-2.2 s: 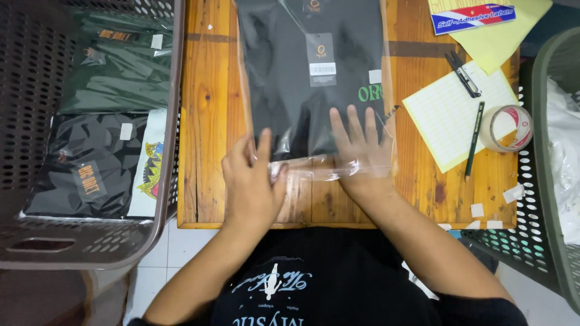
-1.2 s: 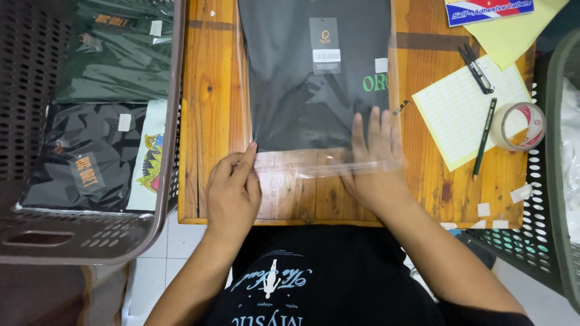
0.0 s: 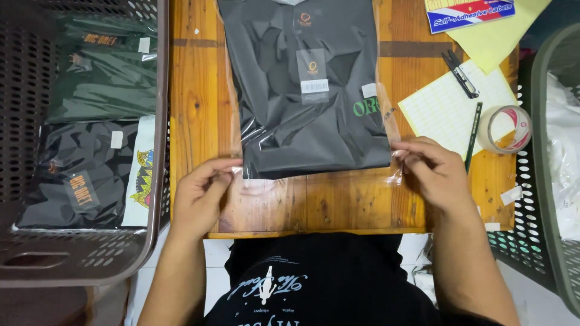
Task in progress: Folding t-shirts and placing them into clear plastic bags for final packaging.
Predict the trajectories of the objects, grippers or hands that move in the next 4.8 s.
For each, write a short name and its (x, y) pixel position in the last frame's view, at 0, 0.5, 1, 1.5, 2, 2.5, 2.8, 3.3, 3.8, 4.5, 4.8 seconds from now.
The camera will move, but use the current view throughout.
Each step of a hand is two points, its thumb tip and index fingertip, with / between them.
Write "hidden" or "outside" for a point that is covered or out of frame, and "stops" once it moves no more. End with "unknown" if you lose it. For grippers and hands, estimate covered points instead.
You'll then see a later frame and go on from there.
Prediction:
black t-shirt in clear plastic bag: (310, 89) (313, 90) (323, 129) (333, 149) (326, 134) (321, 126) (324, 129) (327, 137) (324, 137) (325, 135) (316, 135)
left hand: (227, 173)/(240, 160) (239, 159)/(236, 161) (210, 130)/(209, 122) (231, 44)/(236, 53) (276, 74)/(243, 32) (316, 179)/(292, 132) (316, 185)/(295, 132) (289, 48)/(289, 23) (279, 40)/(278, 40) (247, 14)/(235, 17) (240, 32)/(242, 33)
right hand: (407, 157)/(396, 142) (406, 161)/(409, 155) (462, 145)/(454, 139) (451, 41)/(455, 47) (379, 70)/(401, 39) (342, 187)/(346, 142) (343, 193)/(346, 151) (375, 52)/(374, 16) (366, 47)/(356, 26) (364, 6)/outside (267, 19)/(262, 18)

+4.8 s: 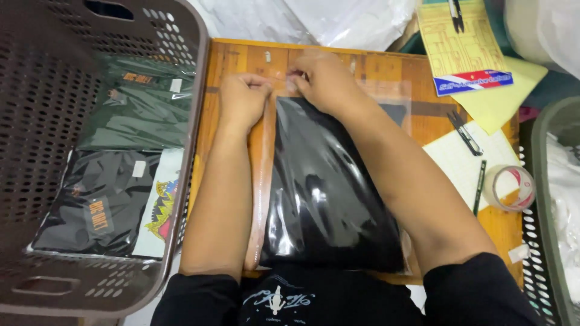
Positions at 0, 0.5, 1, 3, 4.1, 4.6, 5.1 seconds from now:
black t-shirt in clear plastic bag: (332, 181) (329, 181) (331, 179) (335, 176) (340, 175) (338, 173) (339, 171)
left hand: (269, 86)/(271, 86) (275, 82)/(278, 78) (273, 84)/(275, 78) (263, 80)/(260, 64) (291, 100)/(296, 73) (268, 84)/(270, 83) (279, 84)/(274, 78)
right hand: (295, 78)/(291, 77) (275, 80)/(277, 77) (287, 68)/(289, 73) (492, 17)/(495, 8) (411, 99)/(419, 74) (414, 98)/(415, 92) (410, 95)/(411, 85)

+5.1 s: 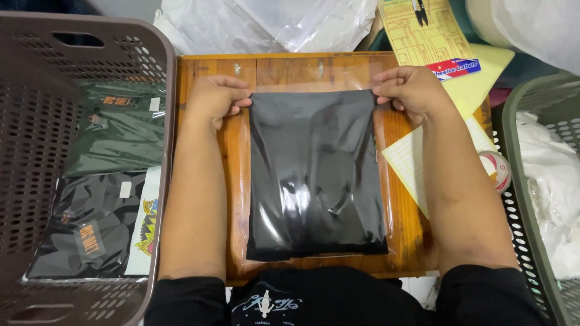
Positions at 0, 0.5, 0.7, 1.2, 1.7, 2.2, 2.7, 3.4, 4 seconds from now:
left hand: (247, 94)/(243, 88) (247, 96)/(245, 90) (245, 96)/(248, 93) (245, 95)/(245, 92) (248, 83)/(249, 82) (234, 69)/(247, 85) (250, 89)/(246, 88) (244, 93)/(244, 87) (239, 85)/(243, 84)
right hand: (378, 91)/(378, 81) (377, 93)/(377, 86) (377, 92)/(376, 88) (377, 87)/(376, 86) (369, 78)/(371, 78) (393, 65)/(378, 78) (377, 78)/(379, 79) (379, 82)/(378, 77) (385, 81)/(380, 72)

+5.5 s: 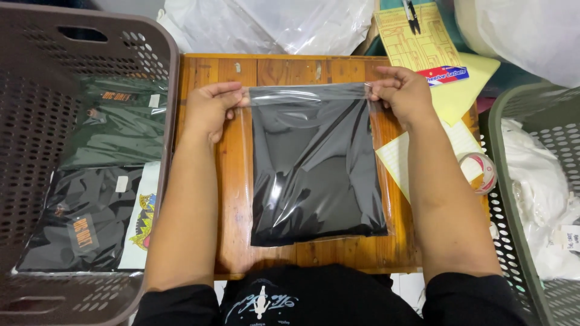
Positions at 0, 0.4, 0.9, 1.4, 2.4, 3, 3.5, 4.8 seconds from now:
black t-shirt in clear plastic bag: (314, 164) (313, 162) (313, 162) (316, 164) (315, 182) (325, 111) (308, 178) (308, 186)
left hand: (242, 96)/(240, 85) (236, 96)/(239, 88) (293, 112)/(284, 81) (281, 123)/(253, 92) (269, 120)/(268, 106) (237, 147)/(258, 135) (269, 264)/(277, 251) (320, 145)/(308, 114)
right hand: (375, 93)/(378, 68) (374, 92)/(377, 79) (316, 115)/(316, 80) (320, 118)/(325, 87) (356, 124)/(357, 111) (411, 138)/(399, 129) (359, 248)/(353, 238) (302, 168)/(320, 131)

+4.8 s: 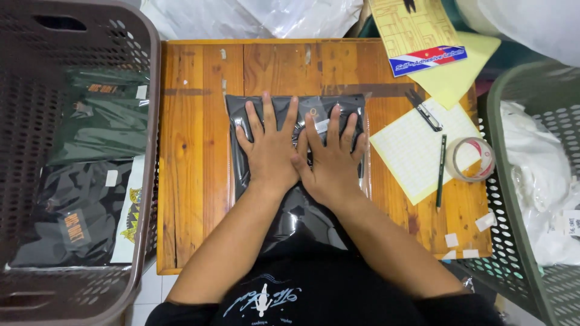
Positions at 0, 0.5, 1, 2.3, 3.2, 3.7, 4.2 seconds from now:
black t-shirt in clear plastic bag: (299, 177) (299, 177) (299, 177) (299, 177) (322, 163) (248, 166) (46, 172)
left hand: (308, 131)/(295, 99) (307, 130)/(295, 100) (306, 130)/(295, 100) (323, 149)/(316, 111) (250, 178)/(249, 173) (170, 210)/(171, 182) (8, 264)/outside
right hand: (290, 155)/(309, 116) (290, 152)/(307, 117) (292, 152)/(308, 116) (320, 134)/(335, 105) (371, 165)/(378, 164) (297, 139)/(296, 108) (65, 132)/(26, 99)

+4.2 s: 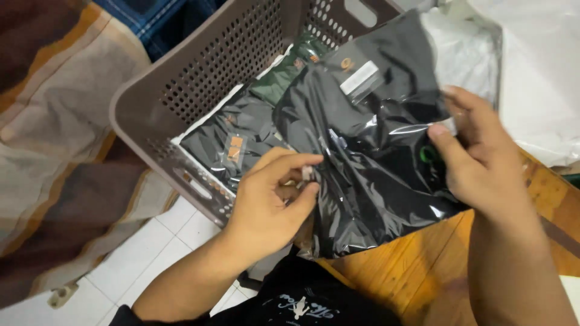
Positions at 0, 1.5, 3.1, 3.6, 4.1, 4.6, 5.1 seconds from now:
black t-shirt in clear plastic bag: (373, 136) (324, 94) hidden hidden hidden hidden hidden
left hand: (315, 185)/(322, 161) (323, 160)/(319, 124) (506, 310)/(523, 271) unknown
right hand: (437, 129)/(440, 91) (392, 238)/(402, 200) outside outside outside outside outside

